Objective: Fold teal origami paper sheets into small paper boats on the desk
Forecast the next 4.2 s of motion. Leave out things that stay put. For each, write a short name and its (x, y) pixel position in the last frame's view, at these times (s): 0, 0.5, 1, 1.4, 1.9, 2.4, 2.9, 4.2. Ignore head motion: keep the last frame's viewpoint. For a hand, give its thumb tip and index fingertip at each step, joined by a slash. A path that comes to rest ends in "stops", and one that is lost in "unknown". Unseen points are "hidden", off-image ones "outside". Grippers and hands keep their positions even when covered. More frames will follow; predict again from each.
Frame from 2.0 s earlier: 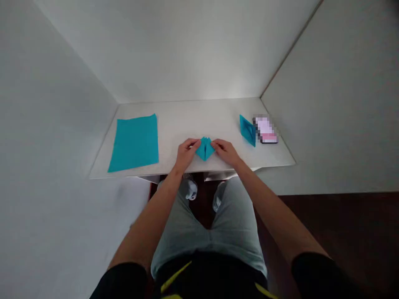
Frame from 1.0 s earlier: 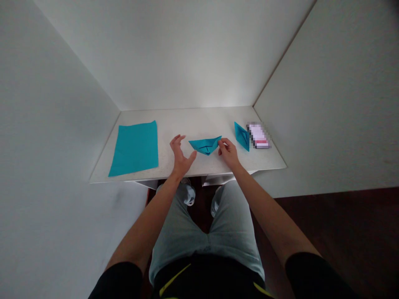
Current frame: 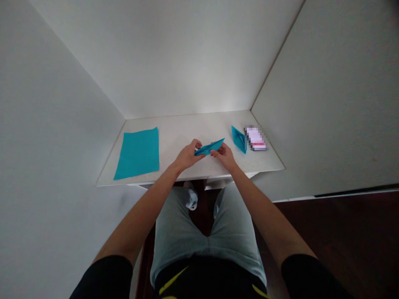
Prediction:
teal paper boat: (209, 148) (209, 151) (208, 149) (206, 151) (205, 160) (208, 161) (208, 159) (240, 166)
left hand: (204, 155)/(202, 147) (201, 159)/(202, 152) (205, 165)/(205, 145) (201, 153)/(204, 150) (203, 156)/(202, 158) (201, 157)/(201, 157) (197, 157)/(195, 156) (194, 158)/(191, 150)
right hand: (210, 151)/(212, 146) (205, 157)/(208, 155) (210, 152)/(219, 133) (211, 149)/(212, 143) (204, 159)/(206, 159) (212, 156)/(212, 158) (221, 169)/(217, 157) (258, 176)/(253, 175)

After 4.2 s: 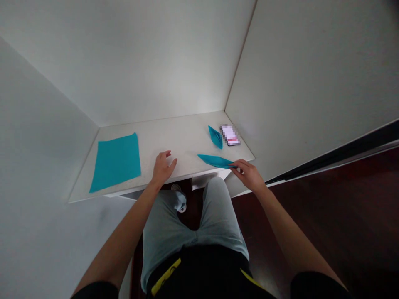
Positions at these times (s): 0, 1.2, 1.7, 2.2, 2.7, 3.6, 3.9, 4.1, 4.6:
teal paper boat: (216, 161) (226, 144) stops
teal origami paper sheet: (117, 161) (117, 161) (141, 171) (175, 161) (184, 167) (181, 155) stops
left hand: (175, 160)/(171, 152) (152, 166)/(144, 156) (150, 191)/(157, 187) (175, 183)/(167, 161) (165, 178)/(169, 171) (166, 172)/(160, 161) (175, 164)/(170, 154) (186, 165)/(180, 151) (186, 166)/(176, 150)
right hand: (231, 168)/(228, 167) (229, 153)/(232, 147) (198, 180)/(199, 168) (197, 167)/(192, 166) (202, 170)/(197, 165) (198, 160)/(202, 145) (199, 163)/(198, 150) (197, 161)/(196, 152) (183, 160)/(183, 150)

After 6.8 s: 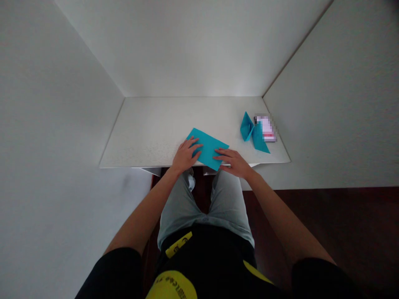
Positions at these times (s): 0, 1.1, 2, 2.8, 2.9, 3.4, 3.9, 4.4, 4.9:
left hand: (200, 152)/(202, 146) (206, 151)/(208, 142) (210, 157)/(211, 142) (199, 158)/(202, 153) (199, 157)/(202, 153) (203, 156)/(204, 148) (208, 157)/(208, 145) unknown
right hand: (219, 167)/(213, 159) (224, 144)/(221, 141) (212, 159)/(214, 145) (210, 171)/(207, 157) (216, 169)/(209, 159) (214, 149)/(216, 149) (211, 156)/(208, 146) (212, 163)/(211, 147) (220, 163)/(220, 148)

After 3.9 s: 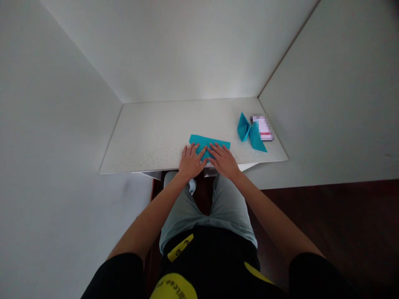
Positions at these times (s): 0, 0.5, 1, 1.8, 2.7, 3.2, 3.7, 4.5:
teal origami paper sheet: (208, 147) (209, 147) (210, 148) (210, 157) (209, 157) (208, 153) (208, 157) (208, 151)
right hand: (209, 158)/(206, 148) (210, 165)/(209, 149) (218, 164)/(218, 149) (216, 169)/(214, 153) (218, 154)/(217, 152) (211, 165)/(207, 155) (219, 168)/(219, 152) (224, 149)/(224, 145)

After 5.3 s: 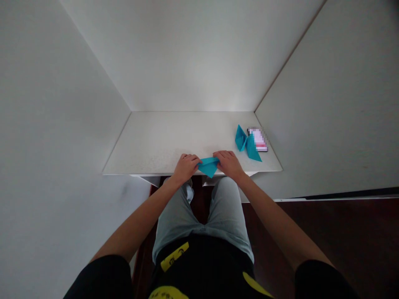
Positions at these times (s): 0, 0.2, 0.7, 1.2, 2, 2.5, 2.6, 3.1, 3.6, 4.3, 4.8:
teal origami paper sheet: (209, 165) (207, 166) (207, 166) (207, 167) (209, 159) (209, 159) (208, 159) (208, 159) (205, 158) (205, 156) (205, 160)
left hand: (198, 165)/(202, 164) (199, 170)/(204, 166) (201, 178)/(201, 161) (200, 176)/(195, 158) (198, 158)/(202, 156) (198, 161)/(202, 158) (199, 159)/(201, 157) (201, 156)/(200, 154) (194, 156)/(194, 154) (186, 160)/(190, 159) (189, 160)/(189, 158)
right hand: (218, 162)/(212, 157) (214, 170)/(204, 161) (209, 178)/(211, 160) (213, 180)/(218, 160) (218, 167)/(222, 155) (220, 162)/(224, 153) (218, 160)/(221, 151) (221, 159)/(218, 157) (219, 158)/(216, 158) (220, 158)/(219, 154) (220, 159)/(218, 157)

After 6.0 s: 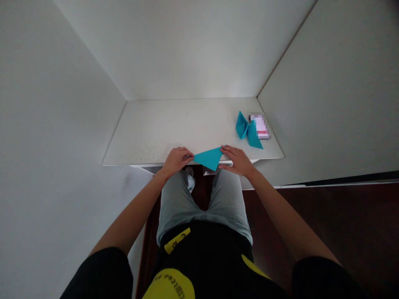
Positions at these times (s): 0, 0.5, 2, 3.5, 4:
teal origami paper sheet: (209, 158) (204, 158) (203, 158) (204, 144) (208, 146)
left hand: (193, 158)/(193, 157) (193, 154)/(194, 149) (192, 154)/(188, 150) (205, 155)/(207, 150) (201, 150)/(205, 141)
right hand: (219, 166)/(219, 149) (222, 163)/(217, 158) (216, 156)/(220, 154) (210, 140)/(200, 137) (208, 158)/(202, 154)

